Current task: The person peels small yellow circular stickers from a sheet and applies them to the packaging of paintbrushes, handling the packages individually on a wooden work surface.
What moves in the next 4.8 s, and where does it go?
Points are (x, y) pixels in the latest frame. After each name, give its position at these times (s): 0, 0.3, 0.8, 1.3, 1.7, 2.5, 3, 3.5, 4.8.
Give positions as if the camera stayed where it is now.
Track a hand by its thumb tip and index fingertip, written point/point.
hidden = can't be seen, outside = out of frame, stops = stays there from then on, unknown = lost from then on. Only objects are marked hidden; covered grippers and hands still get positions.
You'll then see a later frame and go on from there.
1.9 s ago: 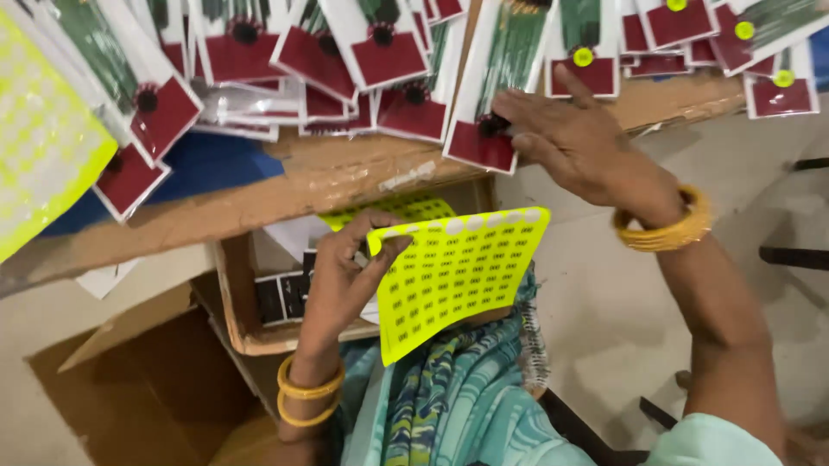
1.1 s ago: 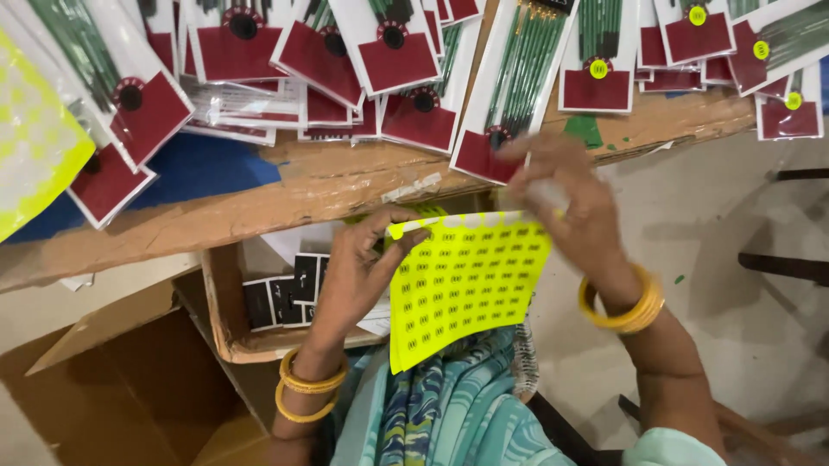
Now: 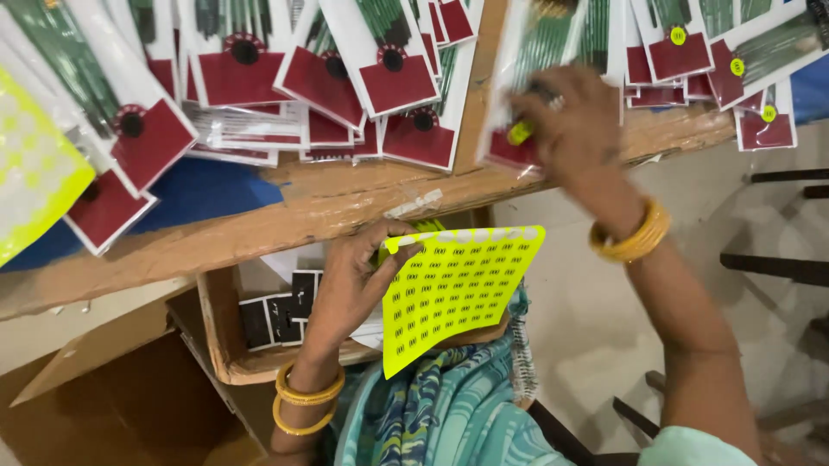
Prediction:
yellow sticker sheet: (453, 291) (450, 300) (454, 300) (462, 312) (467, 308) (459, 278) (465, 277) (470, 294) (470, 312)
paintbrush pack: (538, 78) (648, 37) stops
paintbrush pack: (382, 49) (382, 49) (421, 57) (501, 103) (501, 103) (508, 81) (515, 65) outside (585, 27)
round yellow sticker: (519, 132) (651, 53) stops
round yellow sticker: hidden hidden hidden hidden hidden (510, 129) (512, 128) hidden (562, 88)
left hand: (414, 250)/(413, 237) (407, 255)/(406, 244) (405, 257)/(405, 246) (420, 261)/(417, 241) (415, 257)/(419, 242) (406, 244)/(415, 233) (408, 247)/(416, 234) (409, 249)/(412, 237) (422, 252)/(426, 254)
right hand: (548, 119)/(516, 102) (514, 24)/outside (443, 16)/outside (441, 260)/(438, 233) (455, 249)/(451, 241) (516, 125)/(521, 125) (510, 127)/(534, 112) (549, 38)/(547, 4) (447, 255)/(452, 251)

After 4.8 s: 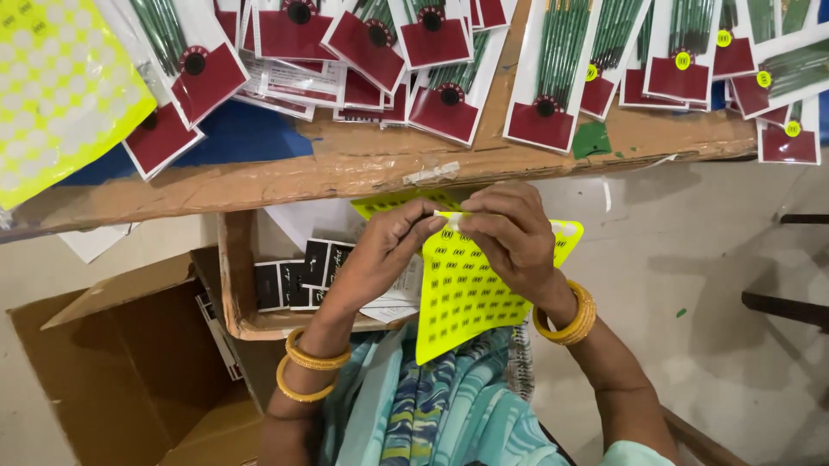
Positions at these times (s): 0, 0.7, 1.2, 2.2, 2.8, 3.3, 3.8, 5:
yellow sticker sheet: (479, 285) (475, 257) (477, 257) (474, 276) (490, 243) (468, 264) (455, 277) (446, 270)
paintbrush pack: (553, 71) (565, 44) (575, 22) (680, 24) stops
round yellow sticker: hidden (553, 106) (551, 103) (685, 21) stops
left hand: (440, 222)/(442, 227) (435, 202)/(437, 206) (436, 201)/(440, 208) (399, 226)/(409, 229) (326, 234)/(340, 178) (408, 276)/(382, 220) (399, 279)/(392, 235) (395, 267)/(391, 244)
right hand: (463, 228)/(469, 222) (559, 110)/(559, 112) (550, 111)/(556, 104) (625, 163)/(604, 155) (538, 229)/(586, 183) (532, 224)/(538, 206) (509, 252)/(521, 207) (520, 244)/(524, 232)

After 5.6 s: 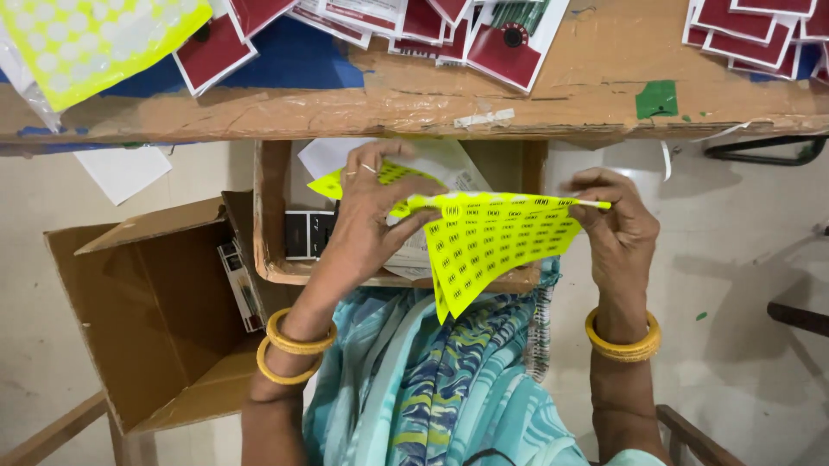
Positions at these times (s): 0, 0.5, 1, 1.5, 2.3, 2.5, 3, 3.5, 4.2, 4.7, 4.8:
yellow sticker sheet: (495, 239) (490, 238) (485, 254) (480, 253) (475, 256) (472, 256) (473, 257) (465, 234) (468, 235) (467, 223) (465, 222)
paintbrush pack: outside outside outside outside outside outside outside (609, 5) (605, 27) stops
round yellow sticker: hidden hidden hidden hidden hidden hidden hidden hidden (555, 170) (616, 91) (615, 75)
left hand: (433, 219)/(436, 189) (437, 211)/(435, 199) (431, 201)/(430, 199) (439, 217)/(439, 208) (432, 209)/(436, 196) (430, 208)/(433, 194) (423, 200)/(428, 191) (407, 185)/(409, 179) (416, 183)/(419, 175) (414, 169)/(415, 160) (412, 169)/(413, 160)
right hand: (568, 207)/(576, 199) (571, 198)/(578, 195) (561, 214)/(567, 207) (537, 238)/(543, 206) (524, 214)/(528, 204) (525, 208)/(528, 203) outside (601, 30)/outside (556, 178)/(568, 156) (638, 84)/(639, 87) (633, 65)/(635, 68)

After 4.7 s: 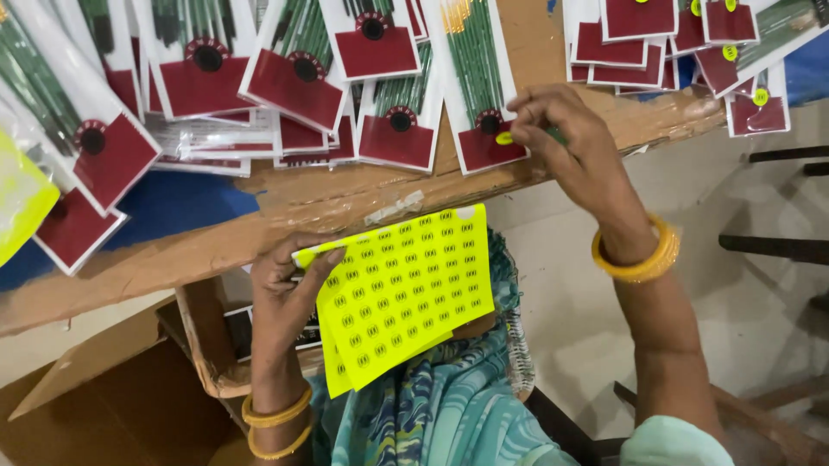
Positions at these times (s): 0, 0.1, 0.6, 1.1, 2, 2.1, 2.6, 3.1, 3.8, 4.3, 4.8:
paintbrush pack: (475, 80) (477, 78) (476, 73) (539, 29) (601, 47) stops
paintbrush pack: (370, 32) (370, 32) (370, 32) (370, 32) (370, 32) (370, 32) (370, 32) (507, 82) (557, 19) (562, 50) (562, 50)
paintbrush pack: hidden hidden hidden hidden (387, 26) (387, 26) (387, 26) (387, 26) (387, 26) (416, 14) (498, 81)
round yellow sticker: (504, 137) (498, 125) (491, 120) (524, 98) (586, 58) (586, 58) (586, 58) (586, 58) hidden hidden hidden
round yellow sticker: hidden hidden hidden hidden hidden hidden (536, 134) (525, 130) (551, 99) (572, 74) (572, 74)
left hand: (337, 255)/(336, 246) (335, 256)/(334, 246) (335, 257)/(335, 245) (344, 253)/(345, 245) (344, 252)/(345, 243) (344, 255)/(345, 245) (342, 259)/(342, 252) (336, 263)/(334, 251) (347, 256)/(348, 247) (350, 250)/(350, 243) (353, 250)/(354, 241)
right hand: (520, 128)/(523, 128) (510, 115)/(514, 113) (492, 111)/(501, 110) (548, 74)/(522, 51) (487, 211)/(489, 184) (465, 236)/(467, 208) (553, 124)/(552, 126) (531, 126)/(539, 124) (533, 37)/(527, 10) (453, 18)/outside (467, 227)/(464, 199)

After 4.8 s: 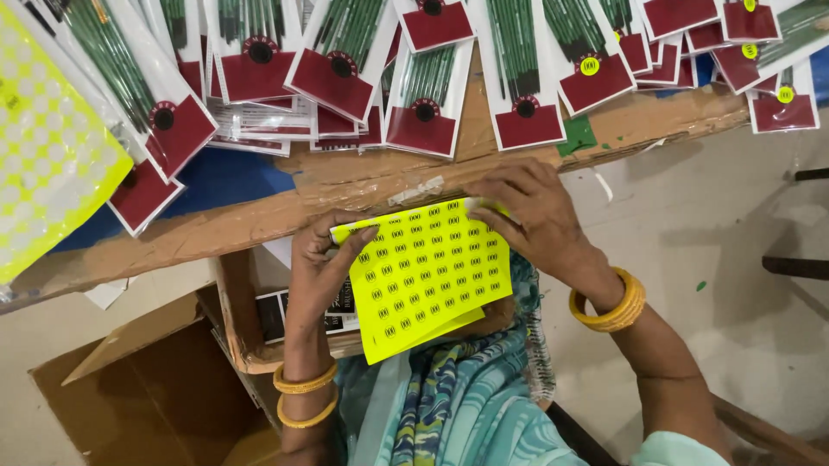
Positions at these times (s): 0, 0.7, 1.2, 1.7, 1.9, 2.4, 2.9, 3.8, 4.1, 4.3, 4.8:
paintbrush pack: (517, 71) (517, 71) (517, 71) (517, 71) (517, 71) (506, 64) (507, 61) (542, 28) (579, 7) stops
paintbrush pack: (433, 21) (433, 21) (433, 21) (433, 21) (433, 21) (433, 21) (433, 21) (433, 21) outside (435, 11) (503, 76)
round yellow sticker: hidden hidden hidden hidden hidden (523, 95) (517, 93) (566, 38) (589, 13) stops
right hand: (479, 214)/(476, 187) (470, 230)/(471, 218) (471, 226)/(475, 216) (472, 218)/(467, 211) (475, 216)/(467, 208) (536, 99)/(538, 97) (526, 103)/(528, 102) (574, 54)/(547, 26) (408, 6)/outside outside (455, 226)/(455, 205)

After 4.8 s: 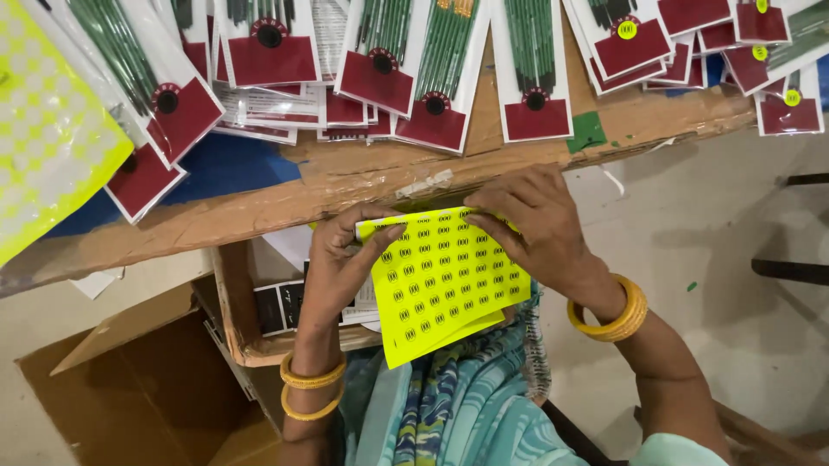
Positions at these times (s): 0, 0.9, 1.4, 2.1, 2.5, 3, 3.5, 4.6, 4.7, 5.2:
paintbrush pack: (531, 67) (529, 51) (532, 55) (598, 35) stops
paintbrush pack: (444, 73) (444, 73) (444, 73) (467, 78) (461, 77) (484, 60) (474, 55) (632, 19) stops
paintbrush pack: (385, 54) (385, 54) (385, 54) (385, 54) (385, 54) (385, 54) (385, 54) (472, 56) (479, 72) (479, 72)
round yellow sticker: hidden (540, 95) (537, 97) (592, 53) stops
round yellow sticker: hidden hidden hidden hidden hidden (464, 110) (448, 102) (641, 20) stops
right hand: (472, 221)/(475, 200) (548, 87)/(552, 90) (533, 95)/(555, 77) (488, 90)/(477, 58) (453, 224)/(455, 208) (476, 111)/(481, 107) (460, 111)/(476, 106) (509, 117)/(471, 55) (489, 152)/(477, 109) (444, 227)/(443, 222)

